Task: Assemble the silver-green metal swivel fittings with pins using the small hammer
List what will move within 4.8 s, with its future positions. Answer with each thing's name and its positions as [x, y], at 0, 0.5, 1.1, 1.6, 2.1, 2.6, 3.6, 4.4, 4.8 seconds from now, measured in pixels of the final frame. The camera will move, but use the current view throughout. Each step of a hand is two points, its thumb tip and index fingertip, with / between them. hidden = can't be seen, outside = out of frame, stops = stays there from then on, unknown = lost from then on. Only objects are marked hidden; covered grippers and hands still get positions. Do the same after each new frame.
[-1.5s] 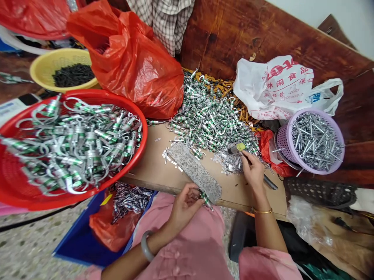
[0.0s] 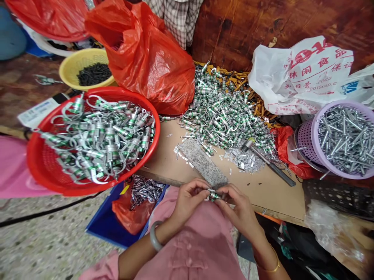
small hammer: [268, 162] [268, 162] [268, 162] [268, 162] [268, 162] [268, 162] [254, 191] [266, 162] [266, 162]
silver-green swivel fitting: [214, 195] [217, 207] [223, 204] [216, 195] [216, 194] [216, 195] [215, 194] [219, 197] [220, 201]
left hand: [210, 192]/[210, 194] [216, 203]/[216, 203] [224, 210]/[213, 196] [216, 198]/[205, 188] [216, 196]/[206, 188] [216, 196]/[206, 187] [215, 196]/[205, 187] [214, 195]/[220, 195] [215, 196]/[219, 198]
right hand: [218, 198]/[216, 196] [220, 203]/[219, 205] [225, 200]/[225, 207] [232, 178]/[233, 180] [233, 178]/[230, 176] [223, 190]/[221, 191] [246, 191]/[238, 181] [243, 171]/[240, 172] [248, 176]/[246, 177]

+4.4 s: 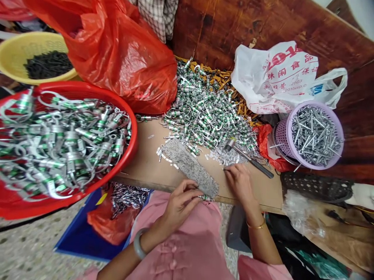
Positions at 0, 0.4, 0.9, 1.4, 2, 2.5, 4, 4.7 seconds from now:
silver-green swivel fitting: [205, 198] [206, 202] [207, 205] [204, 200] [205, 201] [209, 204] [199, 207] [209, 222]
left hand: [199, 196]/[205, 196] [201, 197]/[204, 198] [202, 200]/[202, 201] [204, 201]/[202, 202] [203, 202]/[205, 204] [209, 210]/[201, 199] [196, 206]/[194, 204] [206, 216]/[210, 218]
right hand: [228, 169]/[226, 170] [233, 174]/[231, 175] [238, 172]/[235, 173] [208, 201]/[207, 204] [211, 200]/[208, 198] [212, 202]/[211, 207] [223, 213]/[222, 219] [252, 208]/[248, 207]

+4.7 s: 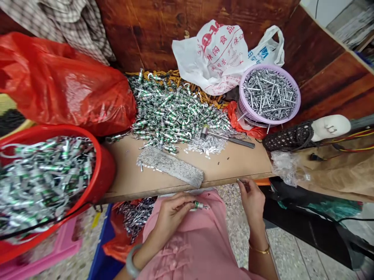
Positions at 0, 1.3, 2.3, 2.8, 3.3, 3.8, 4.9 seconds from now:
silver-green swivel fitting: [198, 205] [181, 192] [192, 198] [192, 188] [188, 186] stops
left hand: [193, 202]/[198, 202] [181, 191]/[183, 192] [192, 192]/[190, 194] [191, 190]/[181, 185] [186, 188]/[178, 184] stops
right hand: [240, 180]/[240, 181] [185, 192]/[184, 193] [194, 192]/[195, 197] [204, 171]/[207, 175] [207, 160]/[203, 160] [194, 175]/[194, 177] [208, 135]/[207, 136]

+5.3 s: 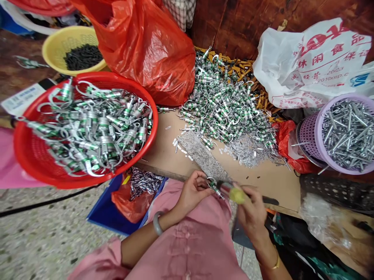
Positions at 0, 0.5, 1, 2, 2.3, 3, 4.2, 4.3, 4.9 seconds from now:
small hammer: [248, 196] [262, 174] [265, 160] stops
silver-green swivel fitting: [215, 187] [125, 145] hidden hidden hidden hidden hidden hidden hidden
silver-green swivel fitting: hidden hidden hidden [141, 143] [208, 169] [213, 190] [218, 189] stops
left hand: [216, 191]/[205, 180] [136, 167]/[157, 152] [204, 152]/[208, 150] [136, 142]/[132, 138] [211, 167]/[202, 157] [208, 187]/[206, 186] [217, 187]/[213, 190] [216, 186]/[211, 190] [213, 186]/[216, 188]
right hand: [237, 194]/[228, 183] [256, 162]/[253, 156] [227, 168]/[225, 166] [226, 171]/[224, 171] [222, 180]/[223, 169] [225, 192]/[219, 187] [222, 184]/[218, 186] [221, 184]/[218, 188] [221, 191]/[219, 188]

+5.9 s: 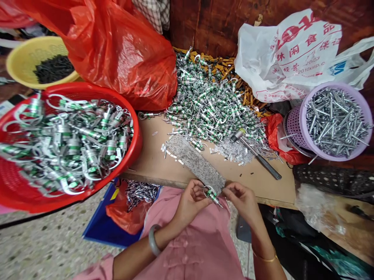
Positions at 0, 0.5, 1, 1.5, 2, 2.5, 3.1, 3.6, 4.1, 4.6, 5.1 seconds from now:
small hammer: [256, 155] [256, 155] [256, 155] [255, 154] [247, 181] [259, 178] [259, 157] stops
silver-green swivel fitting: [213, 196] [208, 191] [208, 191] [207, 191] [207, 191] [171, 183] hidden hidden hidden hidden hidden
silver-green swivel fitting: hidden hidden hidden hidden hidden hidden [199, 131] [204, 168] [211, 178] [214, 184] [210, 184]
left hand: [214, 200]/[202, 189] [208, 195]/[197, 184] [209, 195]/[199, 185] [208, 195]/[198, 184] [208, 194]/[198, 185] [163, 189]/[169, 176] [200, 133]/[206, 131] [203, 167]/[208, 166] [211, 178]/[209, 174] [210, 183]/[210, 182] [210, 187]/[210, 187]
right hand: [224, 186]/[224, 191] [235, 160]/[230, 157] [212, 186]/[206, 187] [244, 150]/[243, 145] [239, 180]/[232, 169] [249, 175]/[246, 167] [248, 143]/[245, 138] [225, 165]/[224, 166] [220, 175]/[216, 175] [221, 177]/[219, 177] [214, 185]/[212, 186]

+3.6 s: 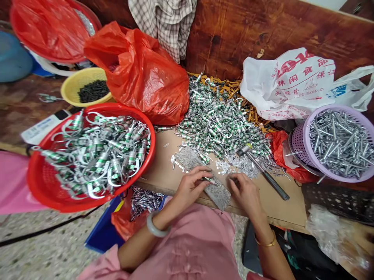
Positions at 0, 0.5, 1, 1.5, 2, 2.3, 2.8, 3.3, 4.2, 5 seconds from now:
silver-green swivel fitting: [210, 180] [217, 191] [220, 198] [215, 197] [214, 195] [215, 196] [215, 196] [216, 200] [221, 214] [214, 203]
left hand: [209, 180]/[214, 179] [217, 191]/[215, 187] [216, 196]/[216, 196] [216, 201]/[216, 200] [214, 200]/[213, 201] [214, 199]/[214, 201] [211, 192]/[211, 194] [214, 201]/[214, 204] [222, 217]/[213, 209] [214, 206]/[205, 199]
right hand: [231, 179]/[229, 179] [226, 189]/[222, 189] [227, 191]/[224, 191] [220, 199]/[218, 200] [219, 200]/[217, 201] [221, 198]/[219, 199] [218, 201]/[217, 196] [220, 203]/[217, 201] [222, 212]/[224, 219] [233, 192]/[228, 190]

